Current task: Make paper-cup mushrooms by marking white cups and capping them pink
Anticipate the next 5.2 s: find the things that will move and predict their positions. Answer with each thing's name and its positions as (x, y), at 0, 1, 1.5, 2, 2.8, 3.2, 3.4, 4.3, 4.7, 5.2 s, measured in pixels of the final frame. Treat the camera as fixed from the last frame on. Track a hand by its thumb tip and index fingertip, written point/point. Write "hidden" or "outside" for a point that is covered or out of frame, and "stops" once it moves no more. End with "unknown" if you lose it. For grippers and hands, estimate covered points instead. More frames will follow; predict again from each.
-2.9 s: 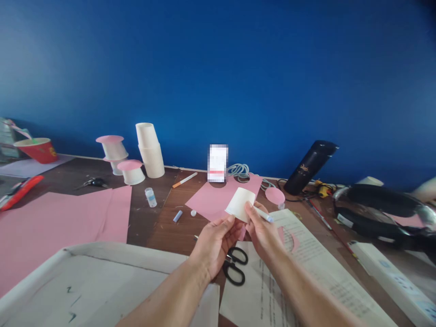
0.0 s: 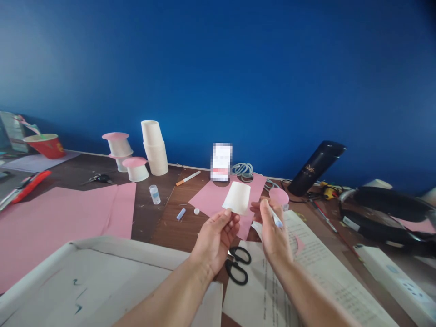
white paper cup: (237, 198) (234, 199) (233, 199) (234, 198) (235, 200) (246, 203) (247, 203) (232, 198) stops
white marker with pale blue end: (273, 215) (270, 225) (263, 222) (261, 223) (273, 223) (268, 214) (270, 214) (267, 231) (259, 227) (259, 226)
right hand: (264, 204)/(259, 200) (255, 218)/(249, 206) (248, 220)/(244, 212) (247, 219)/(243, 212) (256, 218)/(252, 209) (258, 204)/(251, 200) (258, 204)/(251, 200) (248, 223)/(245, 211) (244, 223)/(240, 212) (243, 222)/(240, 213)

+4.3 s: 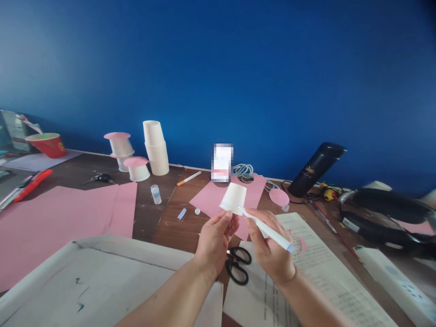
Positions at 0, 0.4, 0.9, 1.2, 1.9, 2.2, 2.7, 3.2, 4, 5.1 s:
white marker with pale blue end: (268, 231) (260, 227) (261, 226) (259, 225) (265, 223) (265, 225) (268, 226) (263, 226) (274, 212) (262, 226)
right hand: (249, 223)/(246, 211) (245, 223)/(242, 213) (244, 222)/(241, 213) (244, 223)/(241, 214) (249, 220)/(246, 212) (248, 220)/(245, 213) (250, 221)/(246, 214) (246, 222)/(241, 215) (263, 205)/(262, 198) (247, 223)/(244, 212)

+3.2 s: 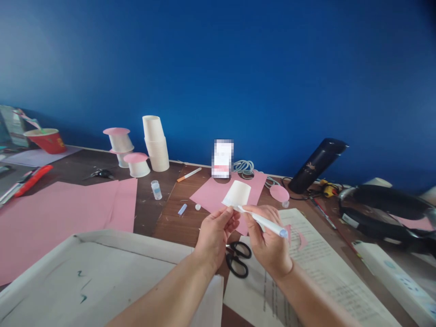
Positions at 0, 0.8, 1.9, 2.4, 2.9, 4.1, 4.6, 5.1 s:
white paper cup: (237, 194) (240, 196) (235, 194) (233, 195) (235, 195) (248, 203) (248, 206) (235, 208)
white marker with pale blue end: (263, 221) (274, 207) (262, 221) (260, 220) (261, 219) (270, 208) (275, 207) (262, 206)
left hand: (234, 207)/(236, 209) (232, 208)/(232, 209) (234, 208)/(237, 207) (234, 208)/(237, 207) (234, 208)/(235, 208) (252, 219)/(254, 218) (227, 204)/(244, 208) (228, 206)/(232, 203)
right hand: (246, 217)/(241, 209) (263, 200)/(262, 194) (247, 218)/(244, 207) (246, 215)/(242, 207) (247, 217)/(243, 210) (260, 199)/(256, 193) (263, 198)/(247, 195) (257, 202)/(254, 195)

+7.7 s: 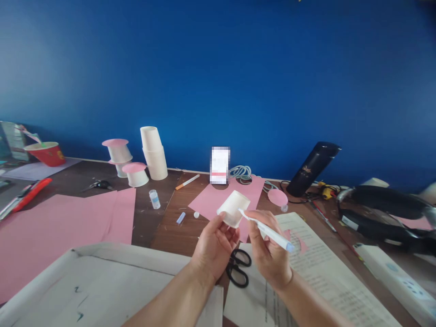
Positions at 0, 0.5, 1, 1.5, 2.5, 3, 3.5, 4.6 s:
white paper cup: (234, 208) (235, 208) (241, 215) (242, 216) (261, 201) (235, 216) (228, 222) (231, 233)
white marker with pale blue end: (268, 232) (277, 218) (281, 202) (259, 219) (266, 214) stops
small white tape roll: (196, 214) (196, 214) (196, 214) (196, 214) (196, 214) (196, 214) (197, 214) (226, 209)
left hand: (224, 213)/(227, 212) (227, 213)/(228, 213) (239, 219)/(241, 220) (241, 221)/(244, 221) (249, 237)/(249, 233) (194, 206)/(195, 208) (197, 213)/(195, 214) (222, 214)/(226, 206)
right hand: (250, 225)/(246, 215) (269, 210)/(266, 196) (276, 206)/(271, 188) (272, 220)/(259, 209) (265, 199)/(276, 190) (232, 221)/(239, 200) (226, 228)/(233, 200) (235, 227)/(240, 205)

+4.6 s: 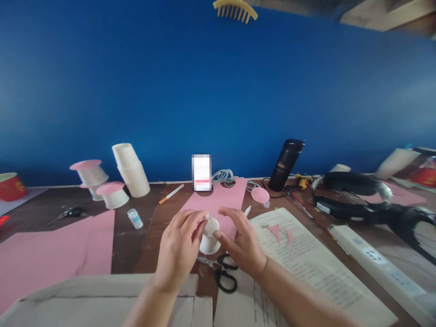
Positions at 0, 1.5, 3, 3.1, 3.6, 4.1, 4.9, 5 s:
small white tape roll: (206, 217) (216, 223) (214, 225) (214, 226) (214, 226) (214, 227) (197, 219) (198, 219)
left hand: (203, 223)/(207, 214) (213, 229)/(218, 222) (214, 232)/(222, 226) (214, 232)/(222, 227) (216, 233)/(222, 228) (216, 231)/(219, 226) (200, 221)/(198, 219) (200, 221)/(198, 219)
right hand: (217, 233)/(219, 211) (221, 225)/(215, 220) (219, 227)/(216, 228) (219, 228)/(216, 228) (219, 229)/(217, 229) (219, 228)/(215, 228) (225, 223)/(226, 224) (225, 224)/(225, 225)

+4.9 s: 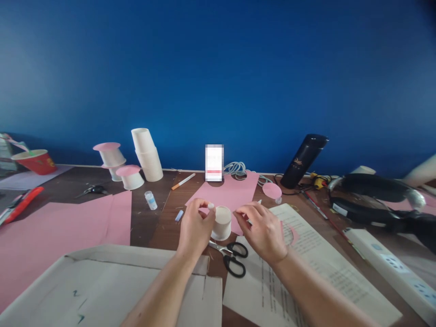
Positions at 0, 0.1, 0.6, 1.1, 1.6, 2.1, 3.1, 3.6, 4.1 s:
right hand: (238, 213)/(238, 214) (238, 214)/(237, 215) (238, 216)/(237, 220) (237, 213)/(236, 215) (233, 217)/(242, 224) (230, 226)/(236, 233) (235, 223)/(238, 227) (238, 213)/(244, 227) (239, 213)/(241, 213)

